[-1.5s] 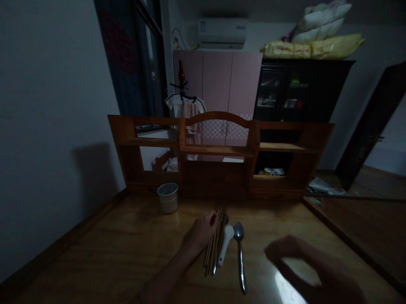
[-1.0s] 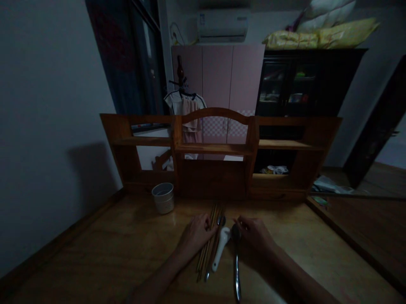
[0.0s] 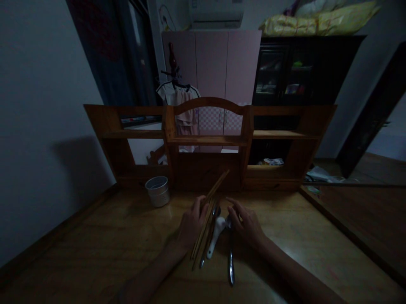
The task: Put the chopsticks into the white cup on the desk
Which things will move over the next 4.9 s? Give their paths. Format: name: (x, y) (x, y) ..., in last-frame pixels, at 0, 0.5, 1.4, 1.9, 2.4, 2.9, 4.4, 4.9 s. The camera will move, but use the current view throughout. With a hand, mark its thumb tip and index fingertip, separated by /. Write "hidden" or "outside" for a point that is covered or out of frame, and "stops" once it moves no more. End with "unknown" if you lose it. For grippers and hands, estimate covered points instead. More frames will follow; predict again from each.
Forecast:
white cup: (158, 192) (158, 192) (159, 173) (251, 194) (251, 200) (258, 194) stops
wooden chopsticks: (207, 207) (208, 209) (201, 222) (198, 220) (198, 202) (190, 192) (252, 209) (259, 213)
large metal spoon: (231, 249) (231, 249) (231, 249) (231, 249) (231, 249) (218, 243) hidden (224, 241)
left hand: (207, 206)/(208, 200) (209, 210)/(213, 205) (203, 218)/(205, 215) (203, 214)/(204, 212) (200, 205)/(202, 199) (196, 203)/(201, 193) (257, 239)/(258, 241) (208, 202)/(204, 200)
right hand: (231, 211)/(227, 201) (231, 213)/(224, 210) (164, 178)/(164, 177) (256, 193)/(258, 195) (260, 203)/(259, 190) (228, 237)/(226, 227) (251, 207)/(250, 201) (256, 202)/(256, 201)

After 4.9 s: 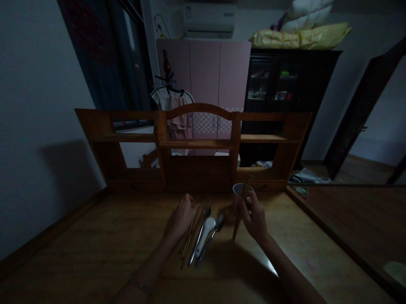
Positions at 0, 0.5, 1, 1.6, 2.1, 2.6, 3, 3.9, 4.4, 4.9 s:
wooden chopsticks: (240, 209) (240, 209) (239, 208) (241, 208) (236, 206) (234, 205) (233, 207) stops
left hand: (198, 203)/(194, 202) (197, 209)/(194, 212) (190, 202)/(192, 203) (200, 185)/(200, 181) (227, 209)/(225, 207) (228, 217)/(229, 213) (230, 220)/(230, 217) (232, 225)/(232, 225) stops
right hand: (240, 201)/(240, 199) (240, 202)/(239, 200) (237, 203)/(235, 200) (239, 203)/(236, 200) (238, 201)/(235, 203) (235, 202)/(232, 200) (233, 203)/(233, 203) (230, 206)/(232, 211) stops

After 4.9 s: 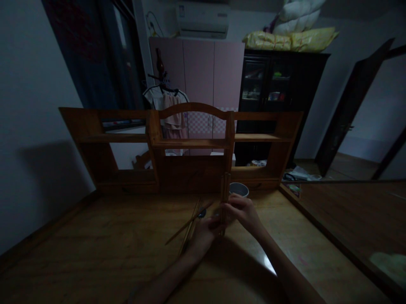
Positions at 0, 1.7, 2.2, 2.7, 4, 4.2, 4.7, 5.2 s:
wooden chopsticks: (225, 204) (234, 200) (232, 202) (231, 201) (230, 205) (237, 208) (222, 207) (221, 208)
right hand: (224, 205)/(227, 212) (233, 195)/(235, 183) (230, 197)/(232, 185) (230, 197)/(232, 185) (230, 201)/(227, 200) (235, 197)/(234, 192) (228, 205)/(226, 201) (225, 205)/(223, 204)

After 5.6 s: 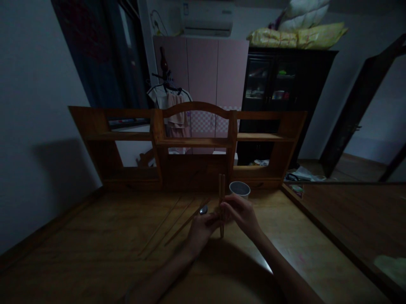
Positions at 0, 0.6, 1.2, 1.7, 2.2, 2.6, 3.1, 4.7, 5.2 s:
wooden chopsticks: (222, 206) (223, 206) (224, 207) (224, 206) (233, 182) (244, 160) (235, 180) hidden (234, 181)
left hand: (224, 222)/(224, 217) (225, 225)/(227, 219) (225, 224)/(228, 221) (226, 224)/(227, 222) (228, 227)/(226, 222) (229, 233)/(227, 237) (224, 225)/(226, 237) (227, 230)/(227, 239) (227, 230)/(227, 239)
right hand: (224, 205)/(223, 203) (225, 204)/(220, 198) (225, 205)/(220, 201) (225, 204)/(225, 206) (234, 182)/(237, 188) (244, 157)/(244, 161) (235, 176)/(239, 181) unknown

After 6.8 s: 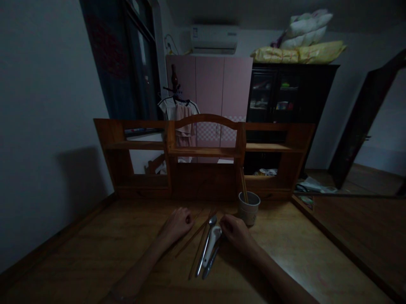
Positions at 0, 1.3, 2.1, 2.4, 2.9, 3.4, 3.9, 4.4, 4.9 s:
dark wooden chopsticks: (193, 236) (183, 252) (185, 240) (193, 247) (196, 238) (194, 225) (204, 219) (229, 217) (235, 219)
left hand: (193, 220)/(190, 222) (204, 226)/(198, 231) (194, 217)/(192, 219) (208, 224)/(204, 228) (204, 228)/(201, 232) (202, 212)/(199, 216) (210, 208)/(211, 207) (232, 225)/(232, 225) (235, 236)/(238, 238)
right hand: (223, 225)/(223, 229) (223, 226)/(223, 229) (224, 226)/(224, 230) (224, 226)/(224, 229) (224, 223)/(226, 227) (219, 226)/(220, 234) (223, 216)/(221, 220) (235, 218)/(229, 207) (237, 215)/(236, 211)

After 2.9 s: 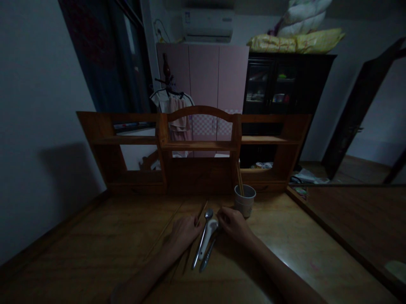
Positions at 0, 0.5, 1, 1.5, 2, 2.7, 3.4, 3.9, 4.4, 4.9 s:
dark wooden chopsticks: (192, 232) (190, 220) (198, 213) (224, 210) (230, 213) (227, 210) (215, 241) (213, 208) stops
light wooden chopsticks: (163, 231) (163, 231) (163, 231) (163, 231) (163, 231) (163, 231) (162, 228) (177, 199) (231, 201) (225, 208)
left hand: (200, 222)/(197, 225) (197, 206)/(195, 210) (205, 202)/(206, 201) (227, 218)/(227, 218) (231, 229)/(234, 231) (228, 225)/(232, 227) (166, 226)/(162, 223) (180, 208)/(176, 212) (230, 220)/(235, 218) (230, 228)/(235, 228)
right hand: (220, 216)/(221, 221) (215, 219)/(216, 227) (219, 210)/(217, 213) (230, 211)/(225, 201) (232, 208)/(231, 204) (230, 211)/(225, 199) (214, 225)/(214, 211) (218, 212)/(215, 212) (231, 206)/(224, 200) (228, 210)/(224, 205)

